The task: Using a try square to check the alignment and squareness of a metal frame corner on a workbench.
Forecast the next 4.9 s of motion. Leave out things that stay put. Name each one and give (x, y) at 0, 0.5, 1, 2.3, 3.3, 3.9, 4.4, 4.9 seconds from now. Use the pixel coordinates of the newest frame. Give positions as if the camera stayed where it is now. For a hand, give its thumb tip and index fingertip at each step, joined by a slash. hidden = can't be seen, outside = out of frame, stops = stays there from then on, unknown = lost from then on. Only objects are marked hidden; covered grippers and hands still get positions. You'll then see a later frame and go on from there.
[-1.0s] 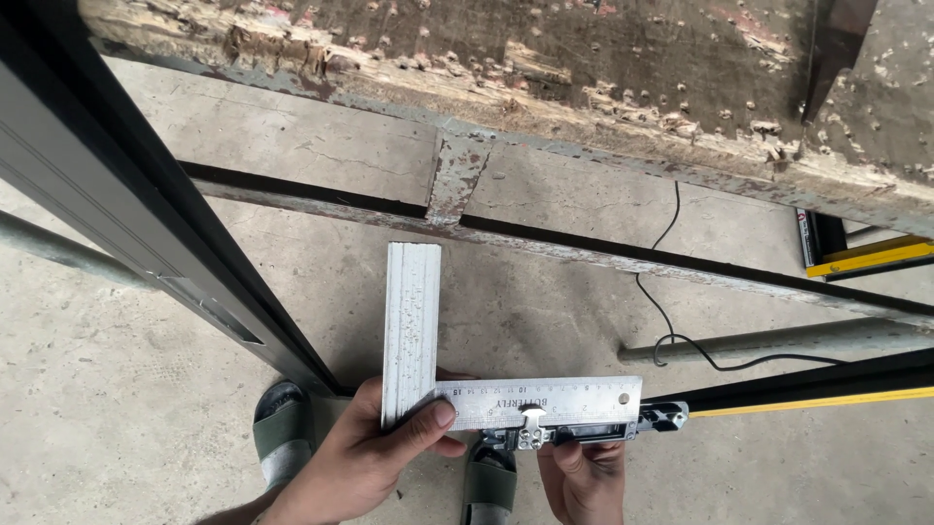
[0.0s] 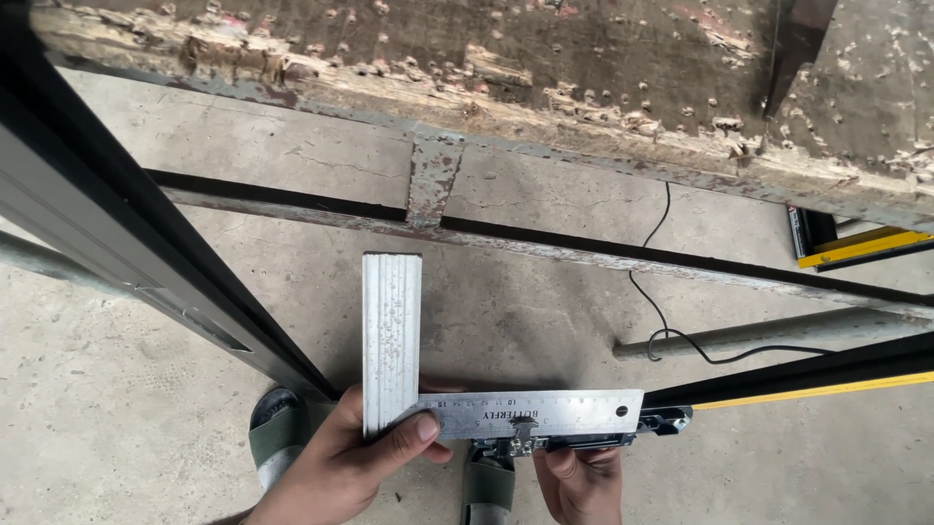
silver metal try square: (450, 416) (449, 417) (448, 417) (452, 417) (450, 420) (450, 423) (451, 437) (451, 438)
black and silver sliding window latch: (584, 440) (583, 442) (583, 442) (585, 441) (586, 445) (585, 445) (591, 459) (590, 461)
left hand: (434, 425)/(459, 402) (432, 426)/(457, 410) (432, 427)/(463, 404) (433, 428)/(462, 403) (432, 427)/(457, 405) (427, 436)/(443, 399) (431, 452)/(452, 416) (432, 451)/(454, 418)
right hand: (555, 450)/(573, 396) (553, 451)/(574, 397) (554, 452)/(573, 397) (555, 452)/(580, 394) (553, 453)/(575, 400) (552, 455)/(571, 405) (557, 460)/(549, 447) (558, 462)/(549, 449)

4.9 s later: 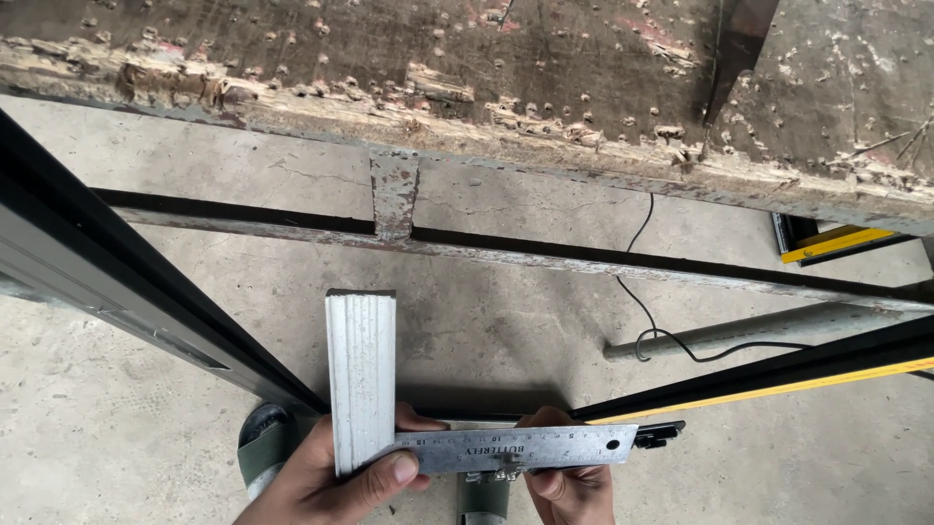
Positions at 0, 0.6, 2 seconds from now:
black and silver sliding window latch: (572, 467) (574, 456) (568, 448)
left hand: (411, 465)/(434, 430) (412, 453)/(431, 416) (411, 450)/(425, 410)
right hand: (540, 469)/(531, 456) (541, 466)/(546, 415) (537, 459)/(548, 413)

